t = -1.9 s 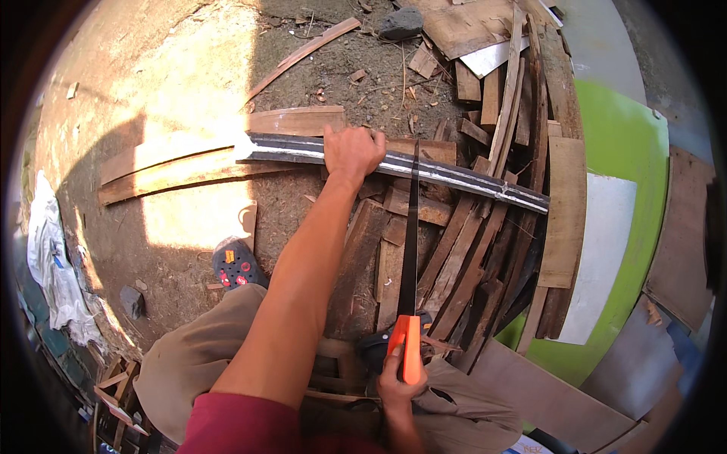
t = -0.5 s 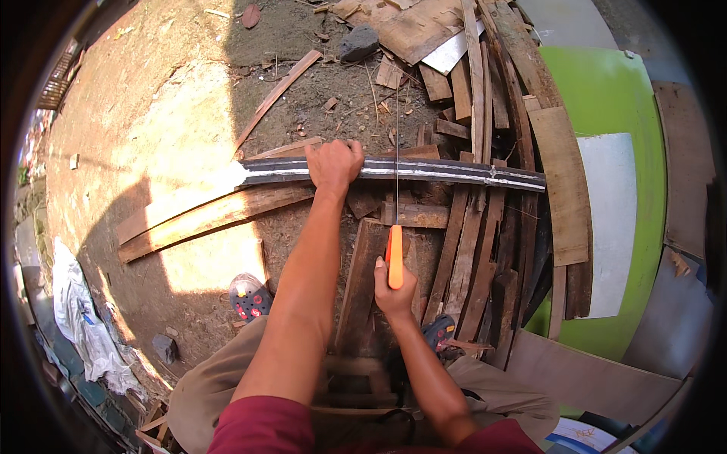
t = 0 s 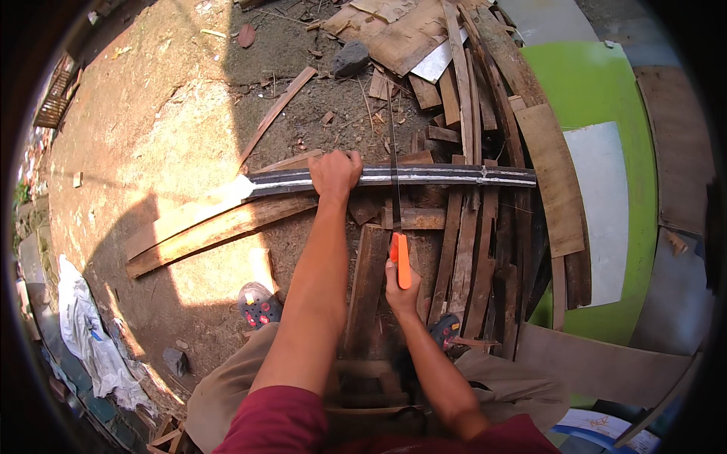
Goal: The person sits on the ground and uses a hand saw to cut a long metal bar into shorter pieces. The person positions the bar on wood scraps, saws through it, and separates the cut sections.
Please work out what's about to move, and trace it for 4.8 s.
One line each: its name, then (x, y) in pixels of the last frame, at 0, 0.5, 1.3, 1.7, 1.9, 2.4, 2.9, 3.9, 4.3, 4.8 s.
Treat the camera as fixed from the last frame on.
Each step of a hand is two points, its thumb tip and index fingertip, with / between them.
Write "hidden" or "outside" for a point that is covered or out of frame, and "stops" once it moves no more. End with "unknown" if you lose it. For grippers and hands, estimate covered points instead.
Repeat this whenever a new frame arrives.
hand saw with orange handle: (396, 210) (506, 268) (487, 259) (488, 265) (487, 258) (466, 262) (445, 255) (419, 251) (471, 244) (439, 298)
wooden bar with black and white striped side: (403, 175) (407, 172) (412, 179) (413, 150) (403, 167) (404, 168) (389, 175) (400, 172) (400, 172) (390, 174)
left hand: (352, 153)/(341, 169) (352, 144)/(340, 159) (354, 193)/(341, 166) (358, 174)/(343, 152) (361, 183)/(346, 153) (375, 190)/(355, 162) (359, 164)/(340, 179) stops
right hand: (392, 261)/(390, 267) (502, 328)/(508, 323) (490, 320)/(493, 313) (487, 324)/(493, 317) (487, 316)/(489, 316) (473, 319)/(475, 319) (457, 318)/(455, 330) (432, 313)/(432, 318) (474, 310)/(470, 316) (443, 375)/(445, 376)

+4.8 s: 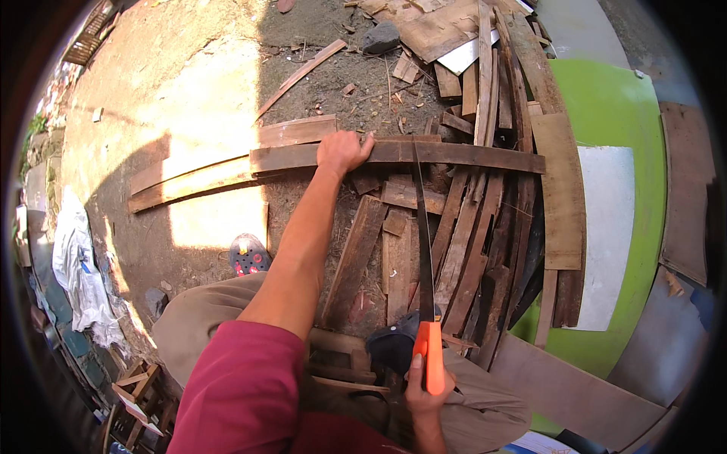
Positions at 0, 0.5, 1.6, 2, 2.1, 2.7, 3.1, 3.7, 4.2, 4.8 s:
hand saw with orange handle: (426, 278) (411, 239) (426, 256) (422, 231) (412, 211) (408, 214) (410, 206) (417, 236) (413, 188) (405, 187)
wooden bar with black and white striped side: (404, 152) hidden (414, 152) (409, 152) (413, 153) (409, 150) (412, 152) (412, 154) (419, 159) (413, 153)
right hand: (414, 358)/(416, 360) (406, 300)/(406, 310) (430, 329)/(431, 334) (415, 307)/(413, 309) (406, 278)/(408, 279) (405, 279)/(405, 279) (407, 268)/(406, 274) (417, 287)/(417, 277) (404, 258)/(403, 259) (400, 233)/(400, 242)

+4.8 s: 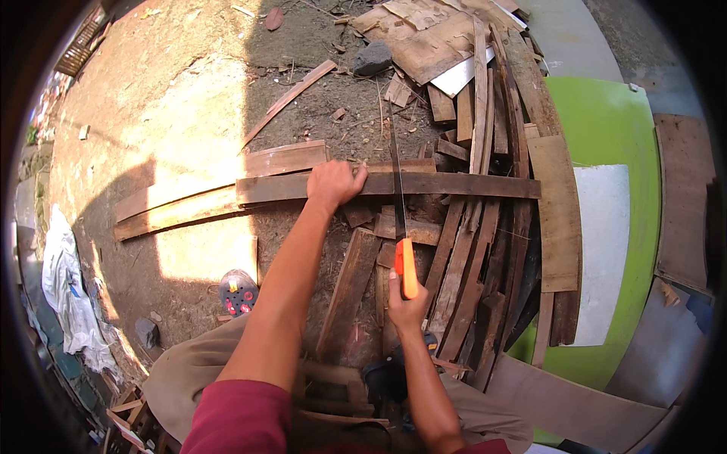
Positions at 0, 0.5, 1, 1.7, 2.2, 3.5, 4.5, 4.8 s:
hand saw with orange handle: (400, 221) (404, 219) (503, 272) (512, 268) (487, 272) (407, 224) (411, 294) (406, 218)
wooden bar with black and white striped side: (407, 183) (411, 184) (407, 182) (418, 176) (399, 161) (392, 176) (399, 180) (407, 185)
left hand: (366, 167)/(344, 180) (369, 167)/(347, 180) (382, 182)/(357, 166) (362, 194)/(365, 166) (366, 151)/(348, 154) (366, 155)/(349, 168) (359, 163)/(347, 172) (363, 166)/(351, 176)
right hand: (395, 270)/(396, 278) (393, 274)/(397, 290) (510, 351)/(506, 361) (504, 342)/(501, 351) (488, 347)/(476, 357) (398, 269)/(400, 278) (400, 298)/(401, 291) (398, 268)/(399, 277)

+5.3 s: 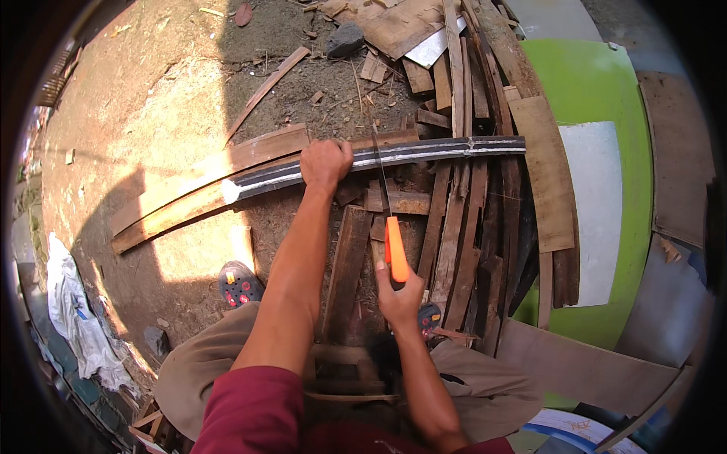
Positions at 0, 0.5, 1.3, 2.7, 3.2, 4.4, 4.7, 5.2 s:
hand saw with orange handle: (390, 213) (475, 283) (453, 225) stops
wooden bar with black and white striped side: (386, 157) (385, 149) (375, 134) (375, 134) (375, 134) (371, 158) stops
claw hammer with wooden handle: hidden hidden hidden (563, 389) (454, 301) (412, 173) (391, 176) (390, 178)
left hand: (342, 142)/(332, 154) (348, 135)/(333, 145) (368, 250)/(362, 239) (481, 313)/(451, 242) (409, 233)/(366, 183) (346, 178)/(322, 130) stops
right hand: (379, 258)/(385, 268) (442, 322)/(446, 324) (444, 258)/(453, 253) (547, 350)/(544, 345) (443, 276)/(433, 288) (398, 193)/(401, 200) (390, 191)/(397, 199) (387, 196)/(392, 201)

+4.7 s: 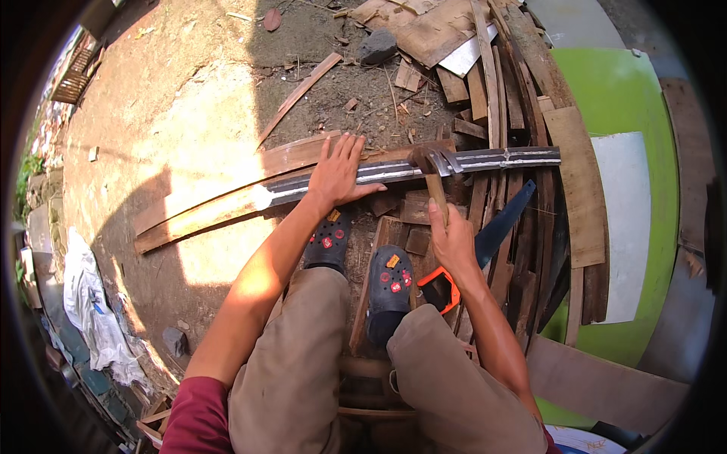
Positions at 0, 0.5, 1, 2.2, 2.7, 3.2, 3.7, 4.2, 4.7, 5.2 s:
wooden bar with black and white striped side: (403, 169) (404, 173) (404, 171) (486, 167) (474, 172) (383, 167) (373, 193) (434, 177) (367, 204) (339, 155)
short wooden bar with striped side: hidden hidden hidden (327, 175) (289, 159) (338, 200) (350, 210) (236, 165) (233, 142) (233, 142)
claw hammer with wooden handle: (435, 187) (433, 189) (433, 192) (425, 275) stops
left hand: (384, 189)/(360, 136) (381, 190)/(357, 139) (376, 191)/(363, 156) (337, 196)/(336, 155) (288, 166)/(297, 146) (296, 131)/(333, 136) (329, 148)/(361, 156) (187, 178)/(206, 170) (348, 179)/(362, 187) (318, 175)/(333, 188)
right hand: (432, 204)/(437, 212) (427, 209)/(431, 214) (428, 206)/(428, 217) (454, 176)/(449, 185) (442, 207)/(441, 199) (395, 235)/(397, 224) (378, 247)/(372, 237) (434, 232)/(427, 221) (403, 268)/(417, 238) (464, 262)/(464, 262)

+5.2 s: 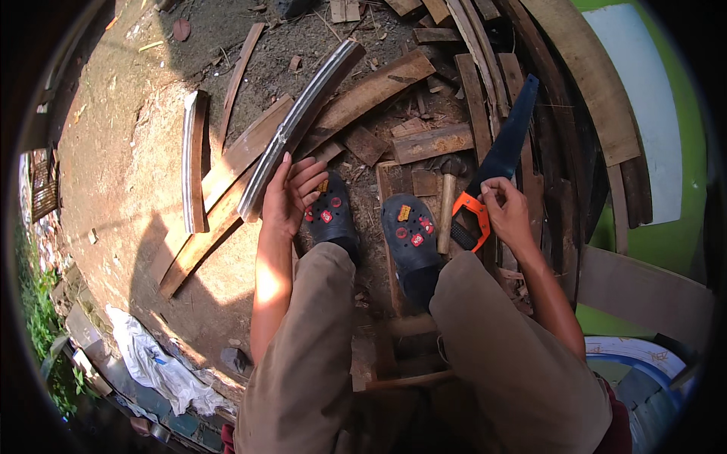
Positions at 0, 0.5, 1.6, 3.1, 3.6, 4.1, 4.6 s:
wooden bar with black and white striped side: (295, 123) (318, 126) hidden (302, 137) (314, 119) (296, 147) (300, 148)
machete: hidden hidden (485, 277) (483, 193) (434, 103) (389, 90) (369, 104)
left hand: (284, 154)/(309, 157) (390, 158)/(388, 158) (587, 438)/(608, 405) (316, 156)/(294, 130) (342, 107)/(319, 93) (311, 153)/(302, 120) (313, 161)/(308, 131)
right hand: (484, 187)/(484, 186) (473, 209)/(477, 215) (499, 296)/(506, 287) (492, 234)/(499, 226) (434, 141)/(441, 126) (411, 139)/(415, 120) (393, 146)/(396, 127)

